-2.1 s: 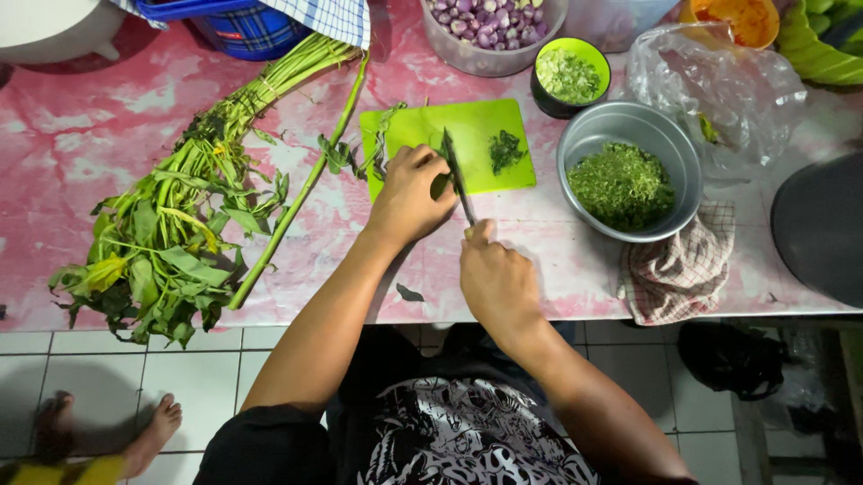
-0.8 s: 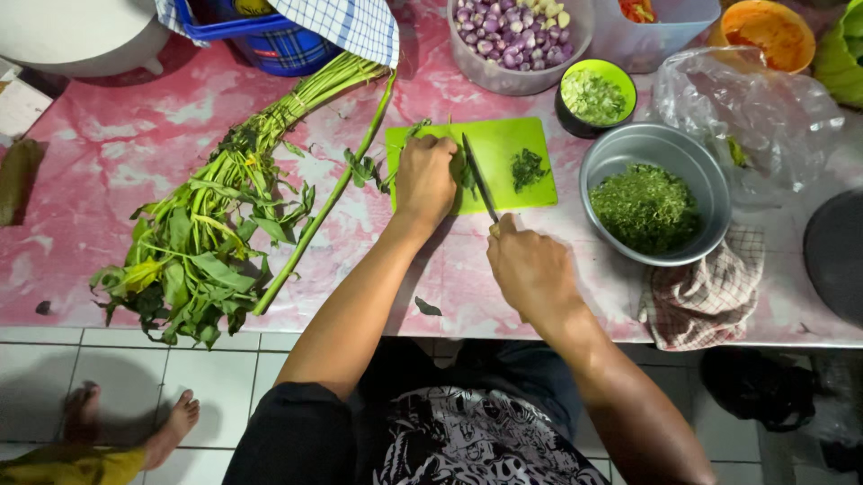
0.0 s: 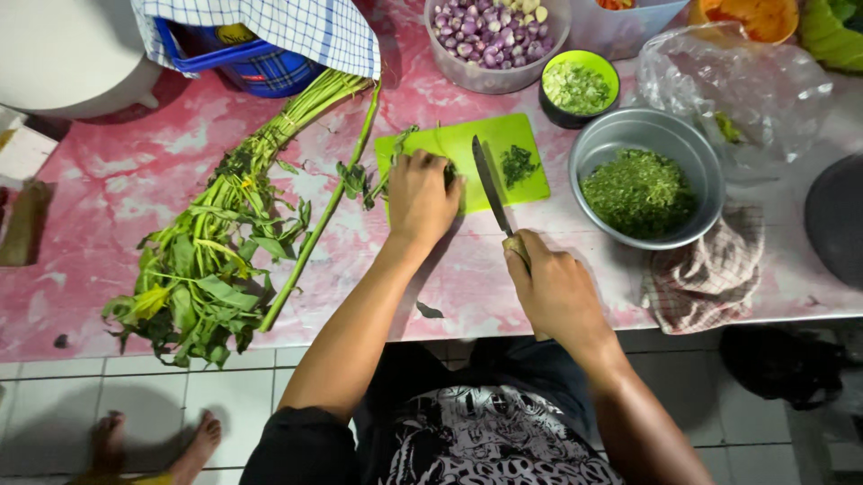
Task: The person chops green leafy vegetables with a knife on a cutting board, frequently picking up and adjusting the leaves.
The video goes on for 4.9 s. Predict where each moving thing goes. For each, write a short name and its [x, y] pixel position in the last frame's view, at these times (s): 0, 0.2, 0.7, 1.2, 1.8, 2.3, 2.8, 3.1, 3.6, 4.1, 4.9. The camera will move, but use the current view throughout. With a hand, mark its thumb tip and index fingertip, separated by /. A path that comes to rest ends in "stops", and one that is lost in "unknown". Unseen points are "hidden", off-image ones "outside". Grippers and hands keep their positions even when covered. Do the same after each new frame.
kitchen knife with wooden handle: [507, 232] [515, 236] [507, 234] [497, 227] [486, 220] [483, 226] [476, 227] [477, 228] [475, 221] [477, 222] [479, 227]
left hand: [458, 179]/[446, 167] [454, 182]/[470, 175] [450, 187]/[456, 174] [466, 187]/[472, 178] [463, 190]/[469, 182] stops
right hand: [509, 255]/[518, 246] [519, 259]/[526, 246] [511, 256]/[521, 249] [495, 256]/[517, 244] [481, 242]/[502, 239] [474, 249]/[501, 234] [466, 247]/[490, 239] [467, 249]/[495, 236] [465, 238]/[487, 239] [469, 243]/[491, 245] [469, 246]/[491, 248]

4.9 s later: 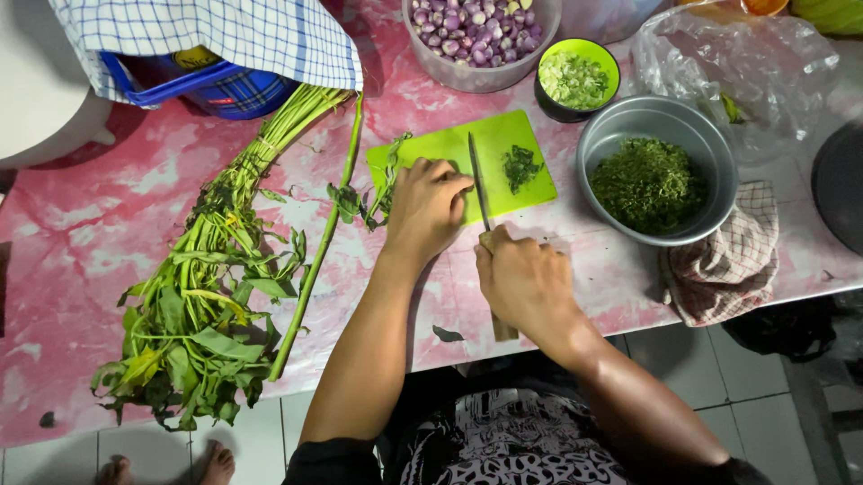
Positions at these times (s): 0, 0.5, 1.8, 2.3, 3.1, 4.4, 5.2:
kitchen knife with wooden handle: [487, 229] [483, 228] [508, 226] [493, 233] [484, 232] [481, 224] [482, 219]
right hand: [480, 251]/[501, 250] [474, 246]/[494, 246] [505, 256]/[518, 232] [490, 261]/[504, 251] [479, 259]/[497, 251] [475, 251]/[492, 244] [473, 243]/[490, 235]

